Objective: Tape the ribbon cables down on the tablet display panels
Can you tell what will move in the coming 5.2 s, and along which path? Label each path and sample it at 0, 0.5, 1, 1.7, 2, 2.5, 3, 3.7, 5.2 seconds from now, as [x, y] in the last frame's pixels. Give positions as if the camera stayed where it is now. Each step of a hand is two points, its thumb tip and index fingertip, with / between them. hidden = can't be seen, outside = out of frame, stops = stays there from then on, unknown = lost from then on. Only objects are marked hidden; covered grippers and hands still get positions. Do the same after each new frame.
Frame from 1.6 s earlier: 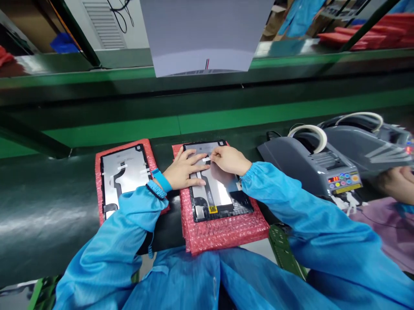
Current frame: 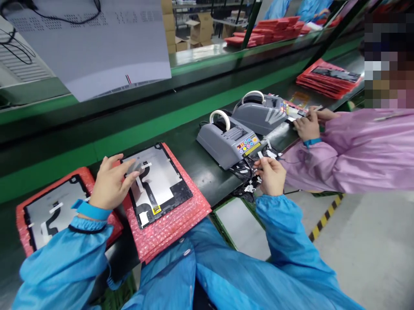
white tape strip: [261, 155] [259, 152] [255, 150] [184, 149] [182, 150] [180, 153] [181, 156] [175, 165] [92, 197]
white tape strip: hidden [249, 157] [235, 162] [181, 167] [179, 169] [180, 171] [180, 172] [93, 201] [93, 201]
left hand: [139, 173]/[141, 163] [162, 171]/[159, 167] [177, 172]/[174, 170] [168, 168]/[167, 173] [169, 168]/[167, 174] [170, 170]/[169, 176] [168, 172]/[163, 173] [165, 163]/[164, 169] [162, 172]/[156, 168]
right hand: [260, 155]/[260, 160] [252, 153]/[260, 157] [238, 161]/[255, 154] [173, 165]/[183, 151] [172, 165]/[180, 152] [177, 168]/[178, 155] [174, 169]/[181, 158] [169, 160]/[173, 161] [174, 161]/[177, 159]

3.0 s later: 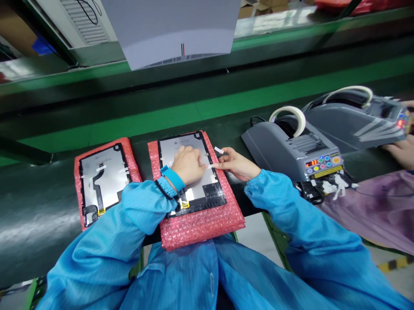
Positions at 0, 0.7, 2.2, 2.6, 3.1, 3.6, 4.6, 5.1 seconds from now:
tablet display panel on red bubble wrap: [192, 174] [192, 174] [192, 174] [190, 173] [170, 182] [112, 182] [106, 181] [106, 181]
white tape strip: [219, 150] [209, 158] [125, 168] stops
white tape strip: [211, 166] [126, 172] stops
white tape strip: hidden hidden hidden hidden hidden hidden [327, 184] [190, 161]
left hand: [203, 165]/[198, 164] [203, 155]/[201, 161] [198, 164]/[193, 157] [155, 172]/[153, 181] [135, 174]/[136, 181] [83, 189]/[84, 184] [176, 170]/[177, 164] [185, 188]/[189, 169]
right hand: [213, 165]/[221, 153] [213, 155]/[214, 156] [214, 155]/[217, 153] [212, 152]/[212, 155] [177, 163]/[178, 155] unknown

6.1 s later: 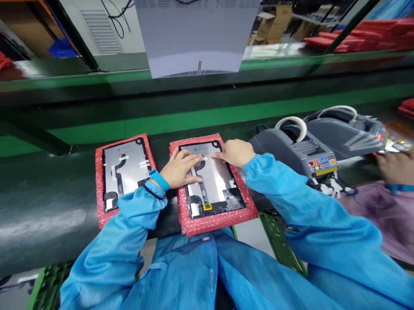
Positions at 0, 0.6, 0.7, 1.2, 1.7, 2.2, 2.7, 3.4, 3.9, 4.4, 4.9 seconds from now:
white tape strip: hidden [333, 178] [343, 179] [354, 175] [309, 165] [254, 148] [250, 147] [237, 154] [234, 156] [232, 164] [226, 166]
white tape strip: hidden hidden hidden [324, 178] [285, 176] [241, 162] [239, 161] [233, 170] [231, 172] stops
left hand: [203, 181]/[205, 161] [202, 171]/[200, 159] [202, 168]/[202, 157] [224, 166]/[218, 161] [258, 177]/[253, 171] [233, 162]/[229, 166] [232, 162]/[228, 167] [225, 169]/[221, 175] [224, 172]/[220, 176] [229, 160]/[224, 162] [222, 162]/[220, 167]
right hand: [211, 157]/[224, 159] [326, 174]/[319, 182] [334, 177]/[325, 184] [324, 176]/[336, 182] [287, 180]/[306, 175] [247, 161]/[257, 154] [243, 160]/[252, 152] [233, 169]/[241, 158] [230, 173]/[238, 160] [239, 163]/[238, 167] [232, 163]/[234, 166]

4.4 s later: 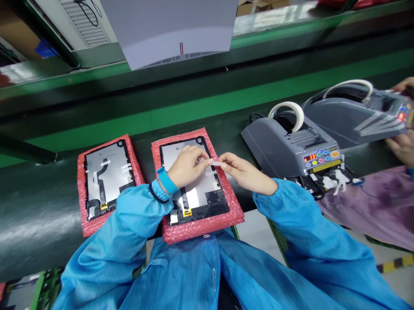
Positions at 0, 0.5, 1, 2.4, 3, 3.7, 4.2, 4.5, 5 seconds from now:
tablet display panel on red bubble wrap: [193, 181] [193, 181] [193, 181] [193, 179] [118, 181] [106, 182] stops
white tape strip: [216, 163] [211, 164] [210, 168] [125, 169] stops
white tape strip: hidden hidden hidden hidden hidden hidden [323, 179] [212, 160] [187, 157]
left hand: [210, 159]/[206, 162] [205, 161]/[204, 167] [204, 164]/[202, 168] [160, 178]/[161, 183] [86, 187]/[90, 187] [84, 186]/[84, 179] [176, 167]/[181, 164] [184, 177]/[190, 164] [186, 184]/[191, 164]
right hand: [218, 164]/[219, 167] [214, 162]/[217, 165] [214, 165]/[217, 169] [217, 160]/[219, 163] [136, 163]/[138, 157] [300, 174]/[303, 180] [318, 174]/[319, 182] [219, 161]/[222, 164] [195, 155]/[194, 157]

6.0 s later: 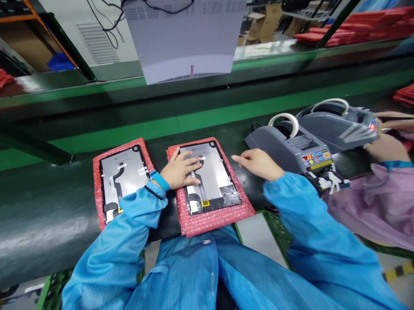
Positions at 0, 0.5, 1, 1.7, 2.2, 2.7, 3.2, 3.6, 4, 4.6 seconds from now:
white tape strip: hidden [324, 169] [353, 168] [277, 159] [247, 152] [235, 153] [232, 155] [235, 155] [226, 163] [221, 166]
white tape strip: hidden hidden [318, 173] [260, 173] [236, 167] [228, 168] [227, 170] stops
left hand: [200, 183]/[203, 166] [215, 166]/[212, 158] [224, 165]/[215, 165] [254, 174]/[245, 172] [231, 168]/[226, 172] [222, 168]/[217, 173] [221, 169]/[216, 175] [217, 163]/[215, 162] [222, 162]/[220, 165] [218, 162]/[214, 168]
right hand: [231, 159]/[242, 170] [320, 169]/[315, 176] [327, 170]/[332, 176] [264, 175]/[278, 166] [240, 167]/[250, 157] [229, 168]/[237, 156] [228, 170]/[233, 159] [234, 161]/[236, 160] [231, 162]/[230, 166] [224, 165]/[227, 166]

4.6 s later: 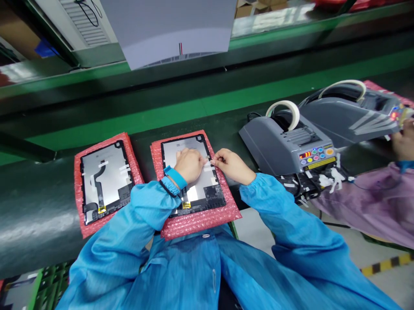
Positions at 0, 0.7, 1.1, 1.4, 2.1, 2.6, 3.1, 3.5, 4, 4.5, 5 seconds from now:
tablet display panel on red bubble wrap: [193, 176] [193, 176] [192, 175] [190, 173] [112, 176] [104, 178] stops
white tape strip: [209, 163] [209, 164] [124, 163] stops
white tape strip: hidden hidden hidden hidden hidden hidden [312, 175] [196, 159] [185, 160] [184, 159] [189, 158]
left hand: [205, 159]/[201, 165] [204, 162]/[200, 162] [161, 172]/[158, 175] [159, 172]/[161, 176] [80, 181]/[82, 181] [116, 178]/[117, 166] [179, 167]/[184, 164] [187, 179]/[192, 165] [188, 183]/[193, 166] unknown
right hand: [211, 162]/[214, 164] [209, 163]/[217, 162] [210, 160]/[216, 162] [199, 159]/[204, 151] [130, 162]/[129, 155] [293, 171]/[293, 173] [310, 171]/[310, 179] [202, 155]/[204, 161] [193, 156]/[194, 158] [186, 158]/[194, 159] [229, 162]/[235, 173]

